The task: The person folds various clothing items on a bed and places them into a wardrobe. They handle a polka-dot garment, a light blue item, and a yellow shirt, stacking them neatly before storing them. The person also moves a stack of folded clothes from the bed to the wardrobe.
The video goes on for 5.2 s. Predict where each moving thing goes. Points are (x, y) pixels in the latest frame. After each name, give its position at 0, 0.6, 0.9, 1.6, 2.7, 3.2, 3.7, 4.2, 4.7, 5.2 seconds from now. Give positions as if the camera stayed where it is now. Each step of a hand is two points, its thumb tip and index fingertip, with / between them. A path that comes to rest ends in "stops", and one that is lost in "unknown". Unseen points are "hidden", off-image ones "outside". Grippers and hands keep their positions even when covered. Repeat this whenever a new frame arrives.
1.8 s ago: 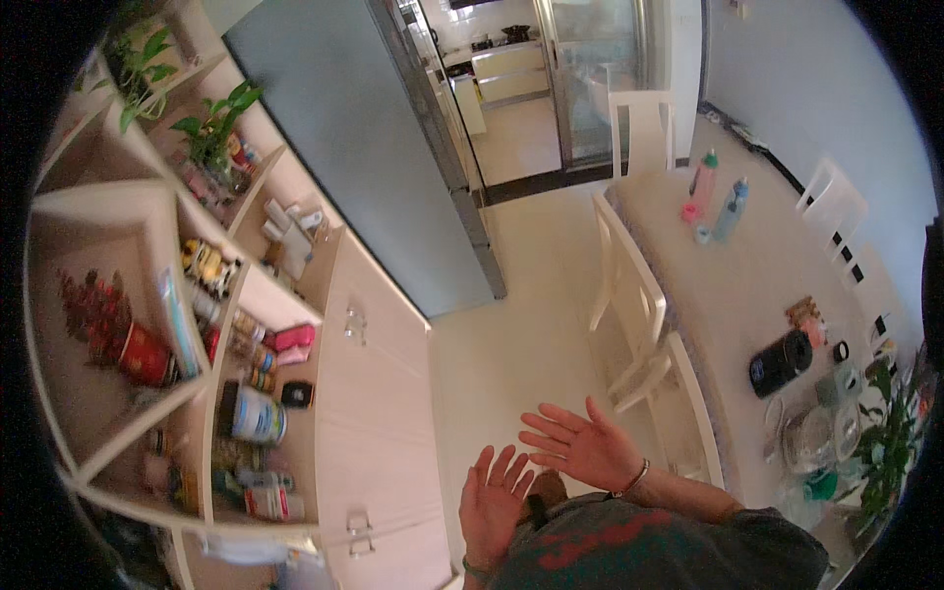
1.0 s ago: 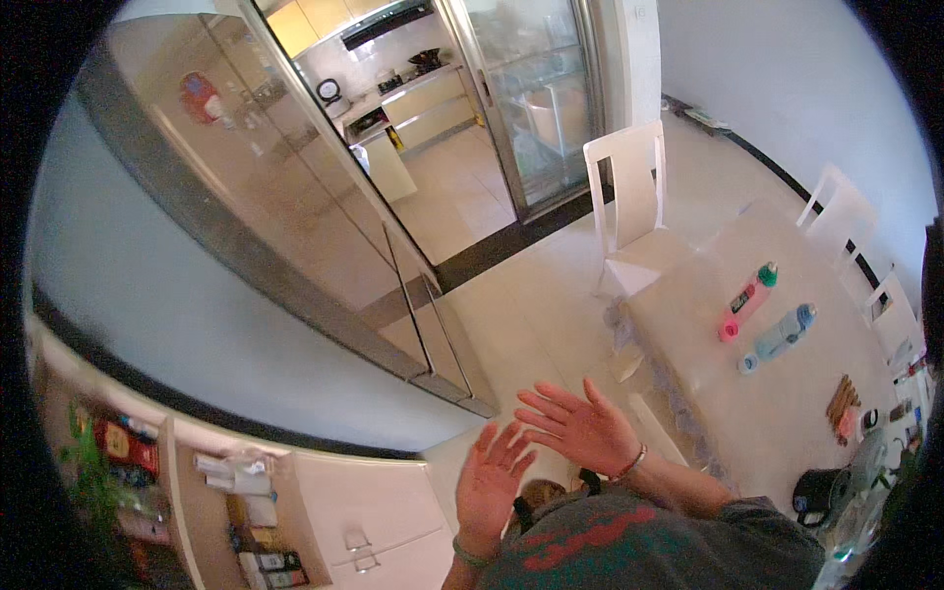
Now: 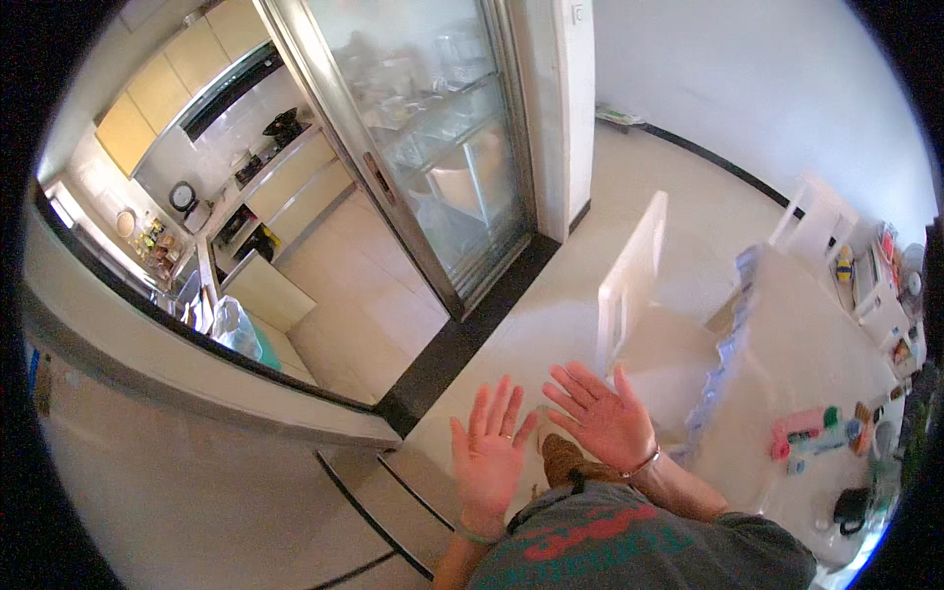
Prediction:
left hand: (451, 420)/(483, 382) (441, 225)/(466, 213) (462, 157)/(486, 151) (536, 63)/(551, 63) (558, 51)/(567, 52) (478, 98)/(487, 86) (386, 223)/(386, 207) (328, 263)/(329, 251) (279, 285)/(280, 274) (246, 276)/(250, 268)
right hand: (621, 365)/(566, 362) (537, 200)/(497, 197) (547, 153)/(518, 145) (587, 54)/(576, 53) (586, 37)/(578, 36) (538, 74)/(513, 77) (414, 161)/(395, 182) (347, 215)/(335, 237) (301, 234)/(289, 249) (270, 240)/(261, 253)

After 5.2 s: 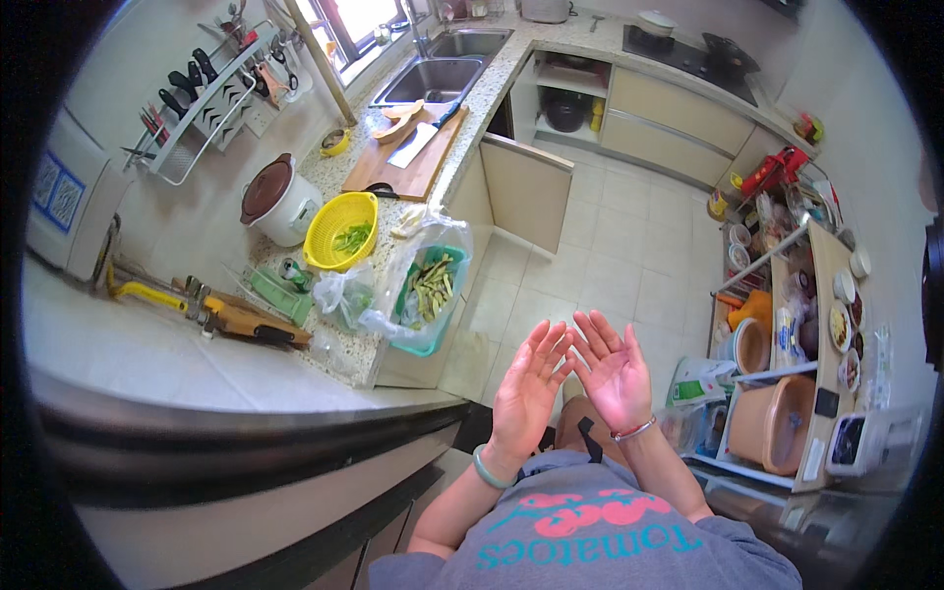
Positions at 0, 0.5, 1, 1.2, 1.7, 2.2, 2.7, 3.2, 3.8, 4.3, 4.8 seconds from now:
small crumpled clear plastic wrapper: (327, 345) (327, 345) (327, 345) (327, 345) (327, 345) (327, 345) (327, 345) (328, 363) (365, 269) (318, 351) (303, 321)
left hand: (522, 349)/(545, 322) (470, 239)/(476, 223) (395, 242)/(398, 235) (393, 230)/(395, 227) (412, 232)/(410, 245) (416, 248)/(414, 264) (375, 278)/(374, 299) (341, 356)/(334, 366) (364, 285)/(358, 291) (325, 357)/(325, 379) (314, 269)/(305, 278)
right hand: (632, 327)/(593, 313) (530, 189)/(501, 200) (449, 177)/(438, 198) (435, 173)/(426, 193) (417, 175)/(415, 190) (429, 240)/(414, 248) (374, 211)/(382, 223) (386, 194)/(389, 205) (380, 209)/(374, 225) (398, 203)/(404, 219) (380, 200)/(391, 215)

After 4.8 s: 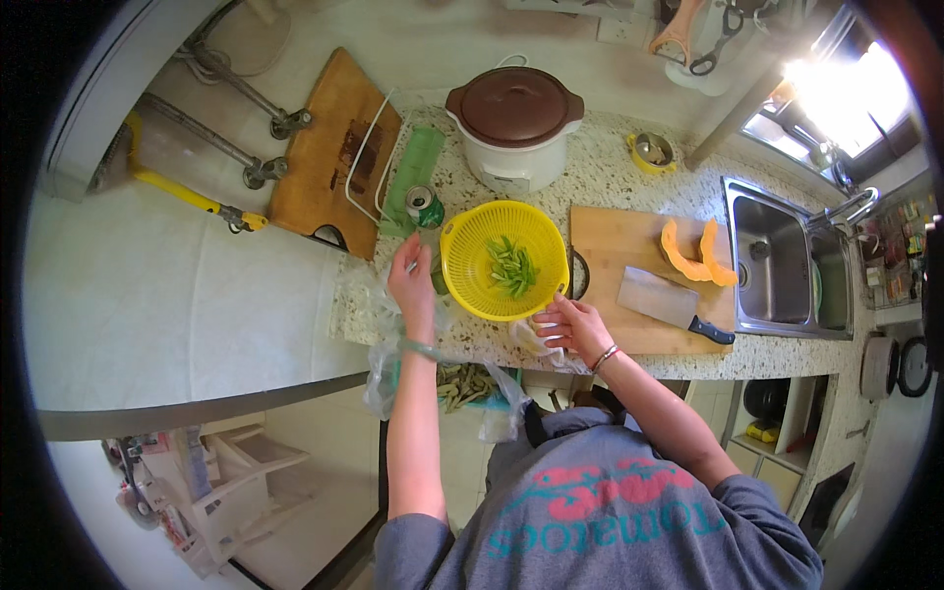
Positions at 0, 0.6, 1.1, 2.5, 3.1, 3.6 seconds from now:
green soda can: (423, 206) (423, 208) (326, 298) (345, 297) stops
left hand: (428, 248)/(418, 235) (431, 209)/(408, 187) (339, 304)/(307, 285) (391, 369)/(392, 359) (442, 427)/(441, 444) (419, 422)/(436, 438)
right hand: (559, 295)/(547, 309) (521, 273)/(498, 287) (419, 293)/(407, 310) (452, 356)/(444, 368) (511, 388)/(526, 384) (504, 362)/(527, 383)

